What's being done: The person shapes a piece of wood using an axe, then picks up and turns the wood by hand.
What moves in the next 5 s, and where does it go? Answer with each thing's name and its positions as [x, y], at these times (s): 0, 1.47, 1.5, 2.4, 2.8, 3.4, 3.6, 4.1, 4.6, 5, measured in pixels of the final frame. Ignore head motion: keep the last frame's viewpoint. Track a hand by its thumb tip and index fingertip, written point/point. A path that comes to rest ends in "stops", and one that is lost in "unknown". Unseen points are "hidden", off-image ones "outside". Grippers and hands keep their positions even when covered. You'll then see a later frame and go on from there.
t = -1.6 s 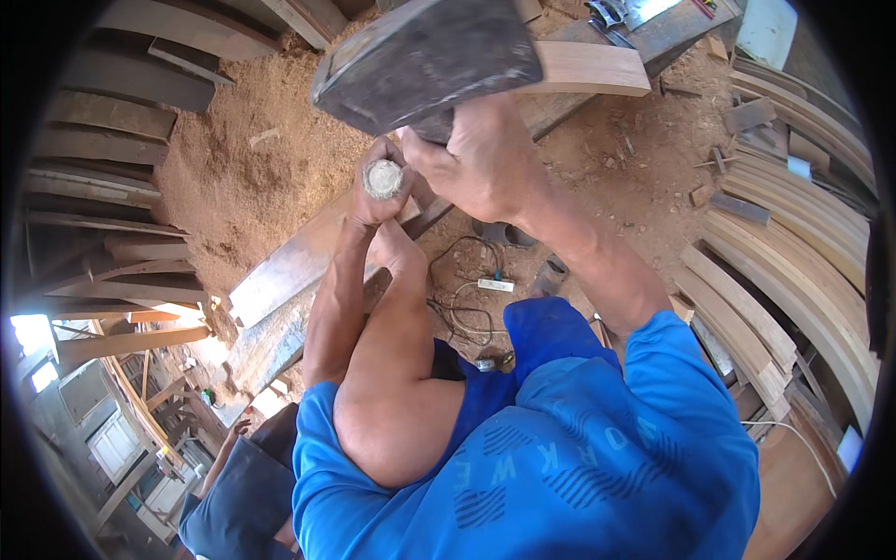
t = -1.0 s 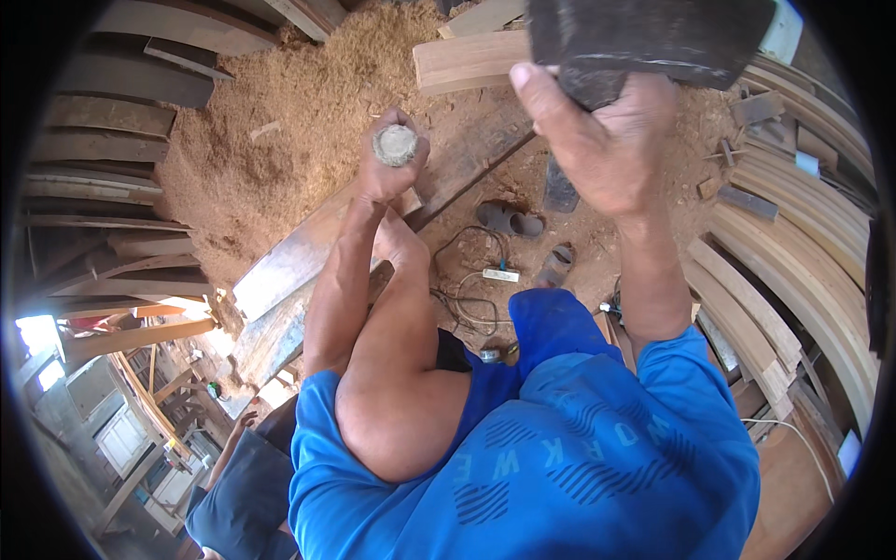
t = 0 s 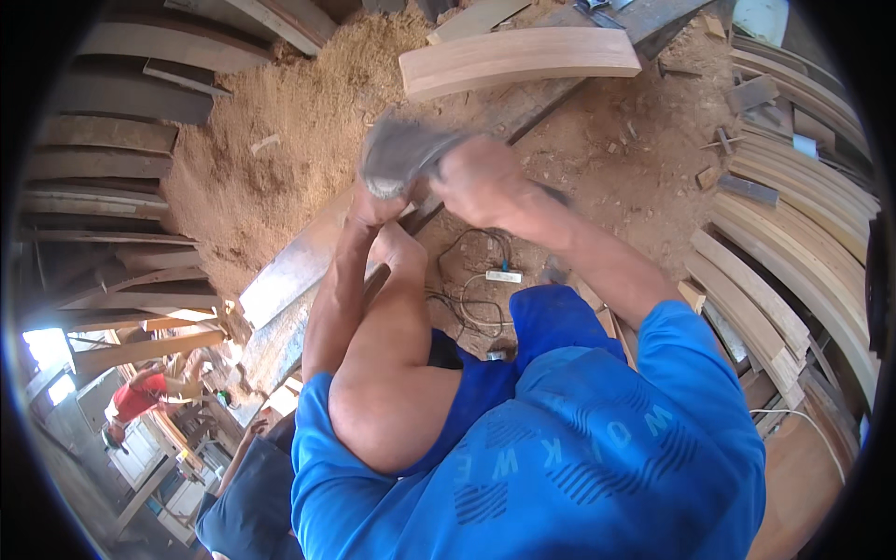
axe with dark handle: [417, 161] [465, 100] [484, 87] [416, 187] [415, 188] [520, 80] [462, 106] [430, 166] [415, 188] [425, 182]
chisel with worn round handle: [384, 186] [399, 169] [399, 167] [387, 207] [382, 225] [383, 175] [389, 178] [390, 199] [375, 222] [378, 221]
left hand: [416, 169]/[410, 159] [428, 164]/[419, 151] [426, 165]/[417, 153] [411, 188]/[408, 171] [410, 193]/[402, 185] [416, 162]/[402, 162] [420, 172]/[408, 168] [423, 186]/[422, 165] [407, 199]/[407, 179] [390, 199]/[383, 182]
right hand: [423, 173]/[444, 165] [451, 142]/[457, 116] [443, 128]/[452, 98] [427, 204]/[438, 193] [440, 207]/[444, 198] [481, 112]/[481, 82] [448, 149]/[453, 125] [450, 193]/[461, 177] [436, 207]/[448, 197] [442, 216]/[442, 192]

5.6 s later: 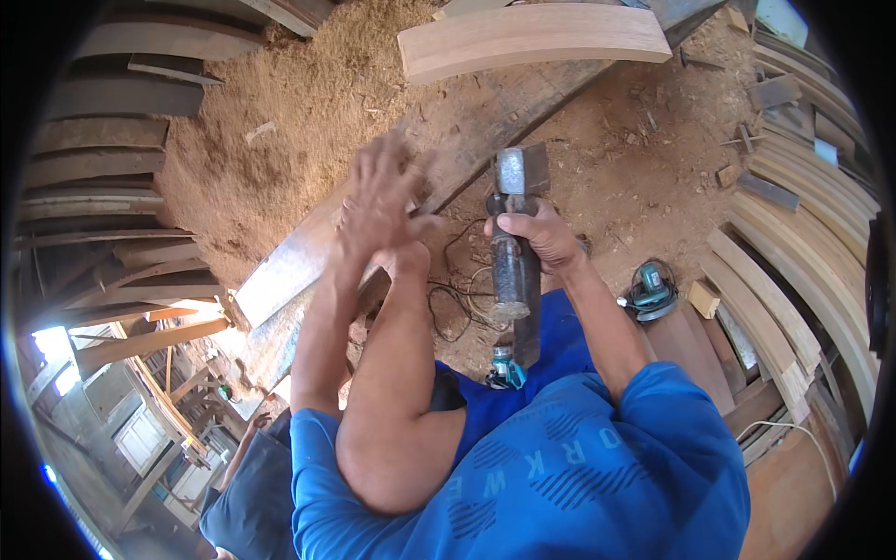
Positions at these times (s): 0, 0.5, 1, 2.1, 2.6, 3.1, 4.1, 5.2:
axe with dark handle: [526, 231] [549, 228] [563, 226] [558, 205] [541, 178] [561, 160] [541, 168] [632, 87]
chisel with worn round handle: [505, 252] [532, 256] [549, 245] [543, 227] [527, 213] [544, 198] [521, 216] [405, 75]
flat brown wooden board: [308, 252] [308, 252] [329, 240] [305, 206] [302, 222] [337, 191] [343, 224] [328, 218]
left hand: [432, 220]/[437, 155] [363, 227]/[350, 192] [338, 276]/[310, 212] [299, 225]/[280, 214] [298, 237]/[293, 217] [336, 211]/[336, 185] [339, 209]/[321, 180] [446, 69]/[426, 64]
right hand: [500, 219]/[496, 211] [531, 228]/[523, 214] [548, 215]/[543, 209] [543, 198]/[540, 194] [523, 182]/[523, 174] [542, 160]/[543, 156] [517, 174]/[518, 173] [597, 82]/[567, 67]

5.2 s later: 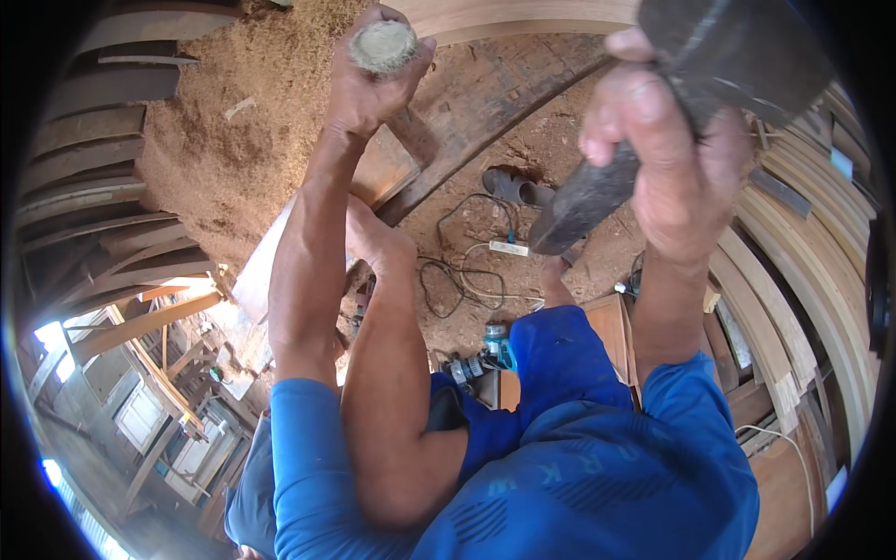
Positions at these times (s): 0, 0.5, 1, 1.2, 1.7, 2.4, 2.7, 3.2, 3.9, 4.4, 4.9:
axe with dark handle: [686, 98] [706, 110] [416, 24] [357, 17] [441, 32] [527, 13] [406, 1] [447, 1] [479, 28] [407, 102] [560, 61]
chisel with worn round handle: [382, 49] [365, 56] [356, 84] [326, 100] [339, 89] [376, 83] [356, 114] [352, 99] [403, 96] [360, 145] [350, 117]
left hand: [432, 42]/[408, 35] [414, 46]/[396, 43] [404, 78]/[400, 43] [376, 91]/[369, 63] [392, 80]/[387, 64] [426, 86]/[412, 75] [399, 115]/[395, 89] [406, 84]/[391, 75] [444, 92]/[432, 78] [404, 126]/[400, 92] [399, 94]/[381, 93]
right hand: [640, 83]/[592, 52] [717, 71]/[640, 20] [425, 85]/[442, 77] [405, 92]/[423, 83] [440, 91]/[464, 82] [436, 38]/[470, 56] [424, 85]/[449, 75] [466, 55]/[467, 32] [505, 89]/[537, 104] [425, 152]/[460, 136] [519, 100]/[527, 95]

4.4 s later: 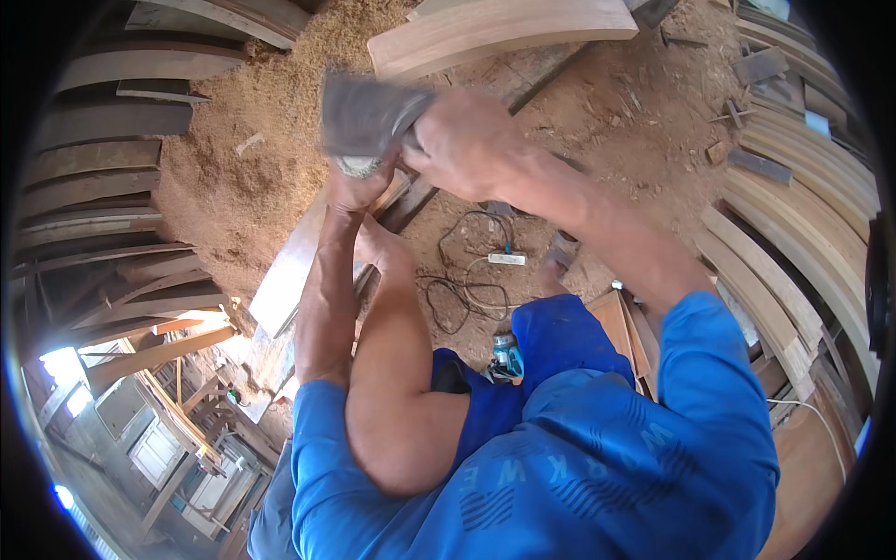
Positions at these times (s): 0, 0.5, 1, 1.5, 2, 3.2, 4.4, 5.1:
axe with dark handle: [392, 123] [488, 77] [416, 115] [399, 154] [386, 140] [590, 255] [679, 292] [676, 188]
chisel with worn round handle: [360, 164] [350, 142] [371, 167] [360, 194] [351, 201] [576, 266] [664, 308] [667, 216]
left hand: [393, 146]/[387, 120] [386, 121]/[372, 122] [410, 149]/[400, 123] [402, 174]/[391, 152] [386, 175]/[367, 152] [396, 188]/[389, 150] [418, 321]/[420, 318] [501, 137]/[488, 123]
right hand: [408, 158]/[433, 145] [464, 108]/[471, 105] [440, 154]/[457, 143] [421, 181]/[444, 170] [411, 187]/[408, 169] [576, 243]/[569, 229] [658, 302]/[653, 277] [657, 204]/[658, 169]

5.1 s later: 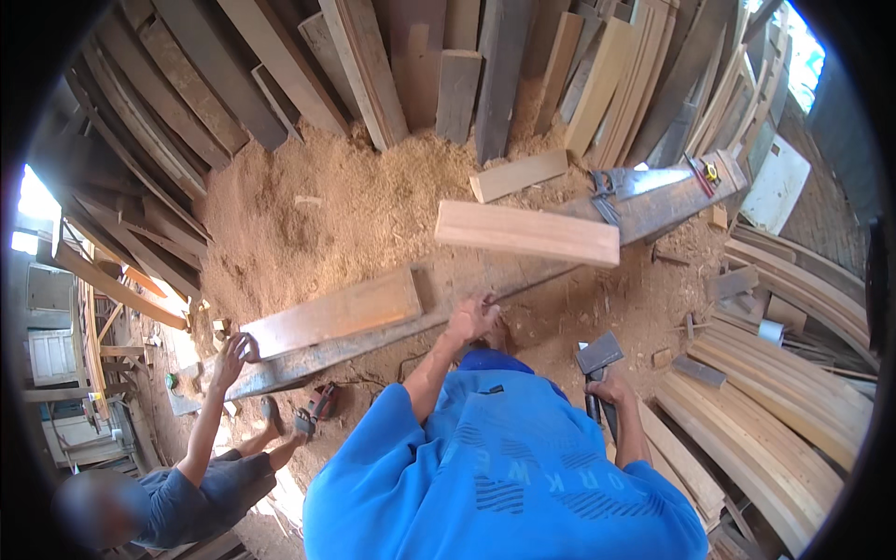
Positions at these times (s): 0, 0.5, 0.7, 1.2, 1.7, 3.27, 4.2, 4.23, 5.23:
axe with dark handle: [605, 378] [633, 266] [620, 234] [599, 202] [569, 197] [437, 326] [433, 336] [433, 333] [412, 349]
chisel with worn round handle: [591, 396] [625, 287] [615, 254] [607, 229] [580, 225] hidden [456, 330] [457, 326] [414, 356]
thick pale pinkish wooden plank: [529, 232] [529, 232] [529, 232] [518, 239] [410, 287] [334, 307] stops
left hand: [496, 308]/[492, 294] [495, 288]/[486, 267] [507, 269]/[493, 239] [531, 239]/[536, 221] [408, 301]/[406, 265] [412, 349]/[418, 333] [439, 447]/[440, 442] [444, 446]/[445, 442] [469, 454]/[475, 451]
right hand: [585, 385]/[597, 362] [605, 265]/[608, 258] [592, 234]/[594, 227] [581, 205]/[579, 193] [548, 203]/[553, 193] [436, 348]/[430, 340] [405, 393]/[400, 386] [403, 392]/[398, 384] [381, 410]/[374, 396]

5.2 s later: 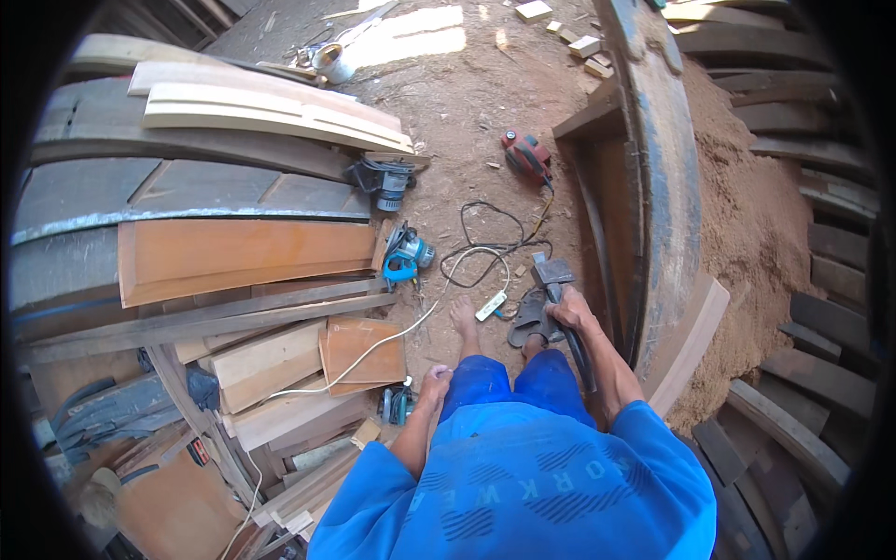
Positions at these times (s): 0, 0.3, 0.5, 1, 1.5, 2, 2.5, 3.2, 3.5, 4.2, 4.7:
axe with dark handle: [564, 308] [540, 267] [521, 171] [539, 311] [492, 194] [450, 152] stops
chisel with worn round handle: [547, 291] [518, 242] [484, 149] [429, 114] stops
thick pale pinkish wooden plank: [686, 347] [686, 347] [686, 347] [686, 347] [686, 347] [686, 347] [658, 352] [659, 292] [680, 303] [660, 224] [661, 170]
left hand: [453, 371]/[448, 368] [415, 386]/[416, 385] [424, 389]/[424, 387] [425, 370]/[424, 366] [418, 371]/[418, 371] [423, 338]/[419, 338] [588, 381]/[575, 353] [633, 339]/[630, 338] [658, 337]/[662, 330] [645, 270]/[636, 268] [640, 243]/[633, 206]
right hand: [548, 310]/[561, 298] [502, 253]/[512, 246] [475, 165]/[488, 158] [506, 296]/[511, 295] [469, 217]/[480, 214] [634, 304]/[644, 291] [654, 377]/[649, 376] [636, 375]/[648, 355] [612, 401]/[622, 371] [614, 400]/[621, 376] [621, 389]/[626, 377]

